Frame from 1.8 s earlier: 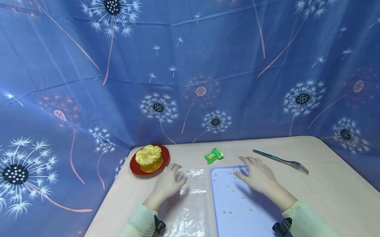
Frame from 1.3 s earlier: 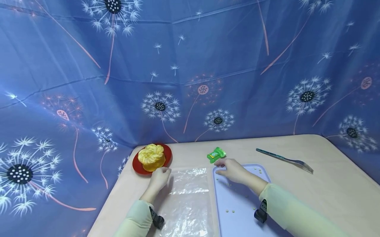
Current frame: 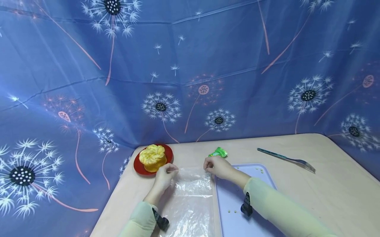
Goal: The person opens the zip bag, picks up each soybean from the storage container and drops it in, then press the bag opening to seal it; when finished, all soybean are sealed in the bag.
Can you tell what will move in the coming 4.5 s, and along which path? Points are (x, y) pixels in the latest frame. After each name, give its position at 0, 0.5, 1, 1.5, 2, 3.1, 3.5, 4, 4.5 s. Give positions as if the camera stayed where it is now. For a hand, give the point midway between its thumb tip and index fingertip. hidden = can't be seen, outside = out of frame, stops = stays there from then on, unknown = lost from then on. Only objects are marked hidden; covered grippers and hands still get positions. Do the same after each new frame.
left hand: (180, 171) (182, 172) (184, 172) (195, 174) (195, 178) (196, 173) (192, 174) stops
right hand: (210, 172) (202, 173) (202, 174) (203, 175) (202, 173) (205, 168) (204, 169) (206, 168) (219, 169)

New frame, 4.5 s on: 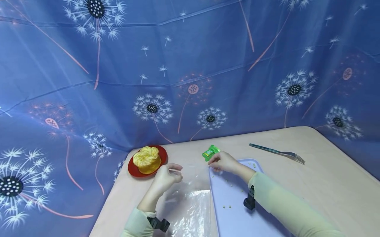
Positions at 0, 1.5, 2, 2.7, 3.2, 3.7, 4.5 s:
soybean: (214, 170) (189, 163) hidden hidden hidden hidden hidden
soybean: (213, 176) (213, 176) (213, 176) (213, 176) (212, 177) (212, 177) (195, 161)
right hand: (212, 166) (193, 164) (190, 169) (215, 174) (214, 179) (215, 179) (198, 162)

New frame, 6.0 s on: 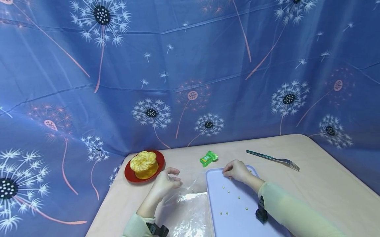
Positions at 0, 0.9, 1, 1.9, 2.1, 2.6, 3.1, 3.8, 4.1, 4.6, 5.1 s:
soybean: (224, 174) (206, 164) (200, 164) hidden hidden hidden hidden hidden hidden hidden hidden
soybean: hidden hidden hidden hidden (229, 172) (229, 172) (229, 172) (206, 166) (194, 171) hidden hidden
right hand: (228, 176) (210, 166) (203, 166) (208, 165) (221, 164) (233, 171) (233, 172) (209, 168) (198, 173) (206, 164) (232, 176)

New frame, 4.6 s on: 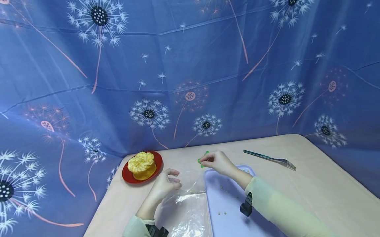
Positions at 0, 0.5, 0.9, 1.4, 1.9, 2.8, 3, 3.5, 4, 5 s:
soybean: (228, 179) (228, 179) (227, 180) (218, 168) (193, 169) hidden hidden hidden hidden hidden
soybean: (221, 188) (221, 188) (221, 188) (221, 188) (221, 188) (221, 188) (221, 188) (220, 186) (202, 166) hidden
right hand: (204, 165) (229, 176) (232, 182) (222, 170) (197, 170) (222, 183) (223, 187) (223, 187) (206, 168) (214, 170)

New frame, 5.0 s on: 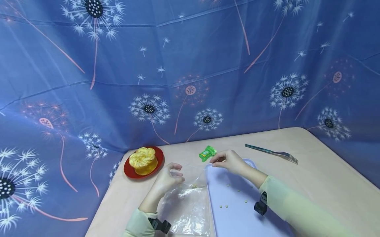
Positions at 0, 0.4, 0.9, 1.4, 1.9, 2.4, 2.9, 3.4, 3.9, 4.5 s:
soybean: (227, 186) (227, 186) (227, 185) (210, 163) (193, 165) hidden hidden hidden hidden hidden
soybean: (221, 207) (221, 207) (221, 207) (221, 207) (221, 207) (221, 207) (221, 207) (219, 206) (213, 185) (195, 168)
right hand: (215, 165) (228, 184) (230, 187) (214, 166) (197, 167) (213, 166) (222, 200) (223, 208) (217, 188) (198, 171)

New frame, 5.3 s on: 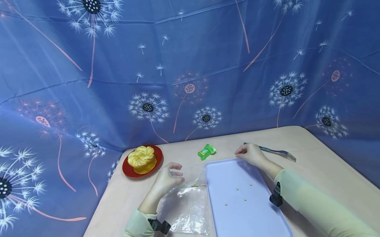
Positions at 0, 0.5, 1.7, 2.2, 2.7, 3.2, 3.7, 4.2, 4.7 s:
soybean: (246, 162) (245, 162) (206, 161) hidden hidden hidden hidden hidden hidden
soybean: (249, 165) (249, 165) hidden hidden hidden (248, 164) (248, 164) (240, 160) (202, 163)
right hand: (240, 156) (247, 162) (210, 163) (198, 169) (237, 152) (252, 165) (253, 166) (244, 161) (206, 165)

